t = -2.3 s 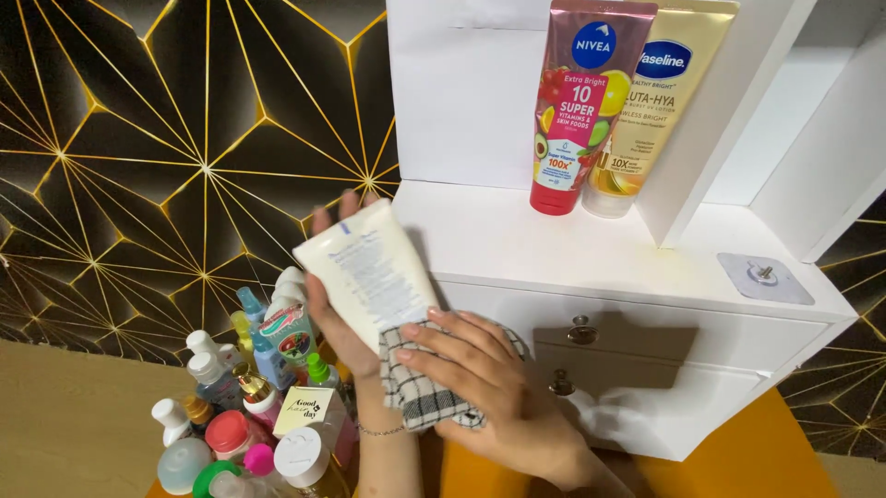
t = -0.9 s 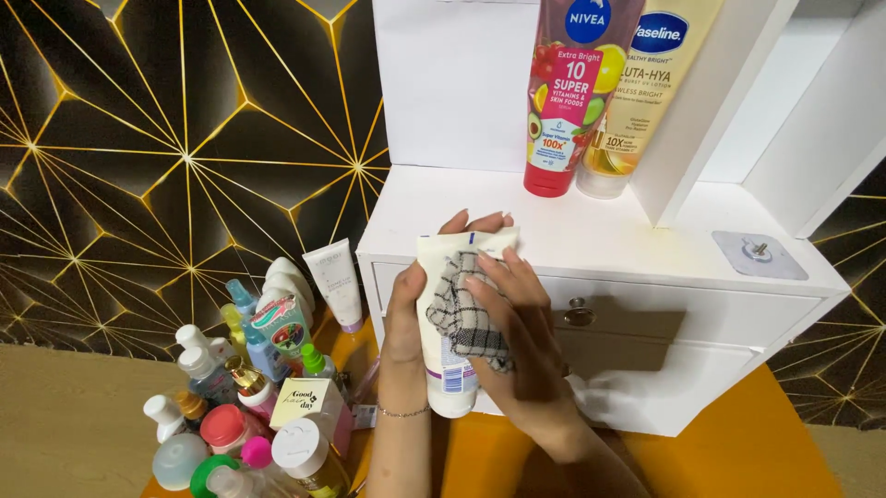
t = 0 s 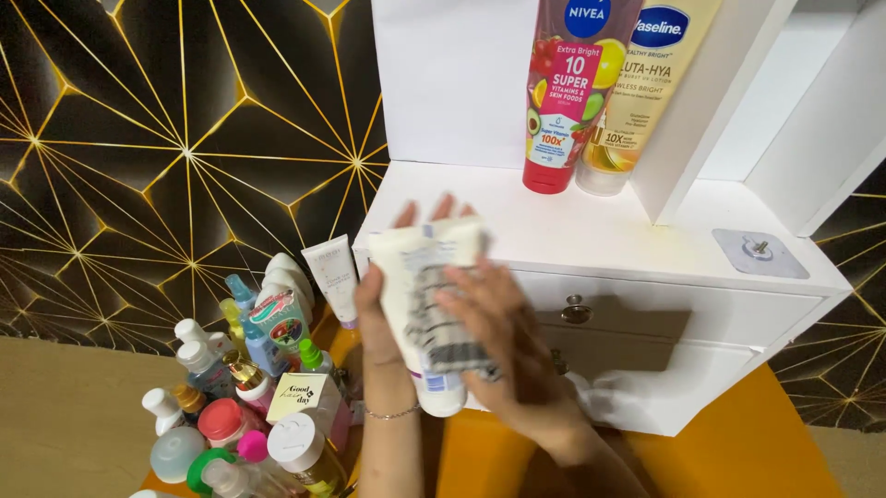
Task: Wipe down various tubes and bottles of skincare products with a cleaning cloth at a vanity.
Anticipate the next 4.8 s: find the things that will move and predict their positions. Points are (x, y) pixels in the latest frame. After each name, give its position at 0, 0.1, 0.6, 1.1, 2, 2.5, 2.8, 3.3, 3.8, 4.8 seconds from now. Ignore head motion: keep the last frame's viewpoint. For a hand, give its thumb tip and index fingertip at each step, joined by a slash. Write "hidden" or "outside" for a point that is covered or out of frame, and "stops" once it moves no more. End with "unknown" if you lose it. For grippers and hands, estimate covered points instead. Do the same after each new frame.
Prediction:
white Nivea lotion tube: (433, 310) (452, 320) (386, 284) (441, 312) (335, 284) (390, 283) (361, 275) (392, 268) (462, 294) (455, 300)
checkered cleaning cloth: (457, 325) (483, 301) (430, 349) (452, 321) (428, 362) (483, 327) (477, 350) (434, 351) (456, 325) (472, 311)
left hand: (362, 265)/(409, 198) (400, 271)/(459, 210) (316, 250)/(345, 183) (385, 261)/(429, 199) (245, 275)/(244, 207) (312, 255)/(280, 212) (271, 273)/(258, 209) (323, 251)/(322, 185) (409, 257)/(466, 237) (406, 259)/(444, 209)
right hand: (457, 364)/(444, 297) (476, 341)/(477, 279) (423, 393)/(401, 321) (448, 363)/(446, 295) (411, 405)/(422, 307) (493, 371)/(500, 302) (474, 341)/(452, 297) (430, 387)/(424, 300) (446, 371)/(461, 282) (472, 337)/(456, 299)

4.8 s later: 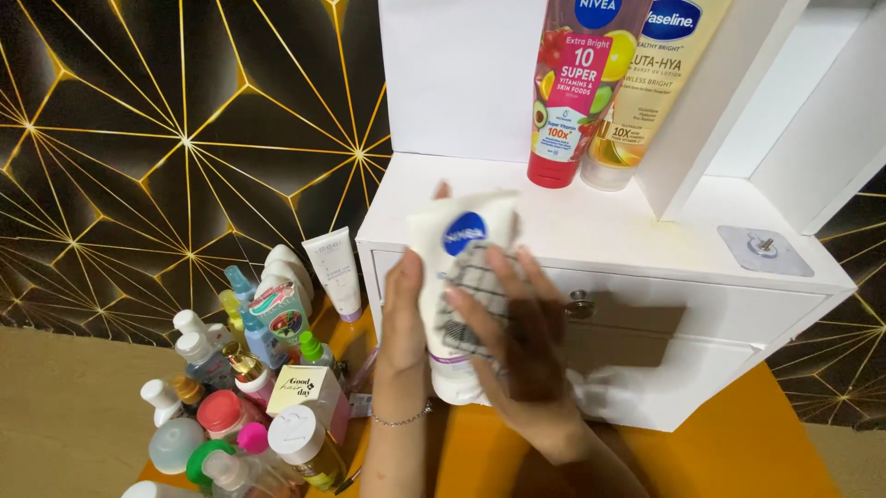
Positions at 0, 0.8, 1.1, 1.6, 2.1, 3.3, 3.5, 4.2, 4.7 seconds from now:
white Nivea lotion tube: (461, 293) (489, 317) (410, 275) (463, 301) (399, 271) (409, 276) (401, 269) (438, 281) (392, 264)
checkered cleaning cloth: (478, 304) (520, 296) (443, 338) (478, 311) (441, 343) (442, 346) (446, 352) (460, 329) (446, 353)
left hand: (413, 251)/(450, 201) (465, 278)/(515, 248) (337, 242)/(368, 180) (415, 258)/(454, 206) (321, 242)/(348, 176) (345, 241)/(378, 177) (322, 239)/(351, 175) (382, 241)/(413, 190) (307, 243)/(323, 175)
right hand: (477, 331)/(462, 292) (503, 312)/(512, 282) (439, 374)/(407, 327) (471, 343)/(458, 296) (424, 389)/(403, 329) (427, 380)/(412, 329) (435, 399)/(402, 346) (445, 364)/(438, 310) (433, 400)/(400, 345)

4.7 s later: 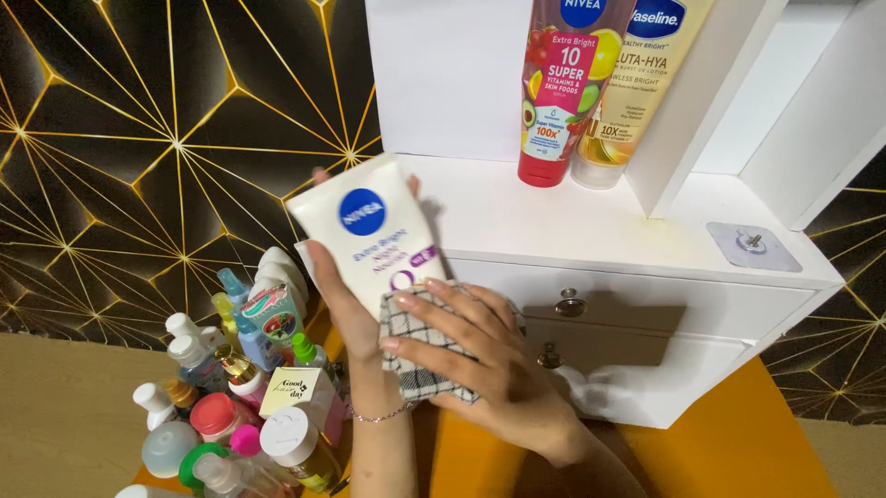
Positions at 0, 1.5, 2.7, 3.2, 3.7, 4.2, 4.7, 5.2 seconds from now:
white Nivea lotion tube: (385, 260) (481, 309) (399, 279) (383, 267) (479, 310) (440, 287) (462, 295) (464, 299)
checkered cleaning cloth: (440, 349) (500, 294) (459, 312) (436, 348) (503, 291) (456, 321) (474, 309) (479, 306)
left hand: (298, 240)/(313, 172) (443, 273)/(482, 224) (311, 242)/(346, 174) (303, 239)/(337, 174) (453, 263)/(507, 236) (360, 245)/(405, 191) (419, 259)/(466, 214) (409, 269)/(448, 215)
right hand: (428, 396)/(393, 342) (486, 328)/(486, 289) (435, 349)/(439, 290) (418, 390)/(389, 342) (490, 308)/(503, 273) (451, 356)/(423, 312) (466, 328)/(469, 291) (460, 338)/(462, 296)

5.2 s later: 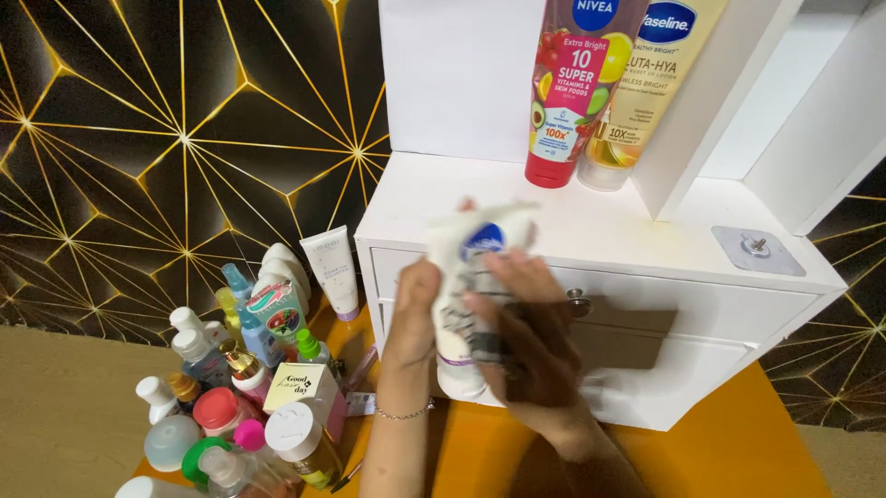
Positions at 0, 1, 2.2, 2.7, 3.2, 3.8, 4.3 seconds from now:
white Nivea lotion tube: (469, 300) (389, 262) (486, 314) (466, 293) (483, 306) (418, 285) (489, 319)
checkered cleaning cloth: (485, 307) (451, 331) (520, 298) (478, 317) (506, 301) (449, 338) (524, 303)
left hand: (416, 269)/(454, 217) (305, 255)/(314, 182) (449, 284)/(497, 244) (409, 258)/(445, 204) (431, 273)/(474, 225) (340, 255)/(381, 192) (455, 286)/(506, 255)
right hand: (464, 338)/(469, 296) (439, 371)/(424, 317) (501, 324)/(516, 290) (465, 351)/(468, 296) (489, 320)/(495, 285) (438, 363)/(432, 321) (525, 325)/(526, 290)

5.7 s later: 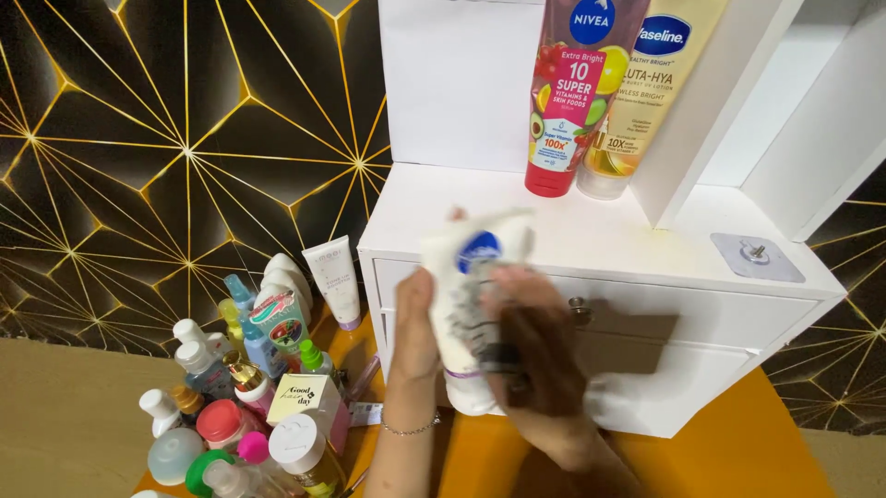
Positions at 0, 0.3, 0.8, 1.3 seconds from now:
white Nivea lotion tube: (473, 310) (373, 274) (484, 317) (403, 284)
checkered cleaning cloth: (487, 321) (445, 358) (503, 309) (451, 357)
left hand: (435, 275)/(478, 244) (289, 257)/(306, 193) (444, 289)/(488, 245) (328, 261)/(359, 195)
right hand: (484, 338)/(501, 290) (448, 399)/(409, 341) (494, 334)/(509, 292) (450, 384)/(419, 345)

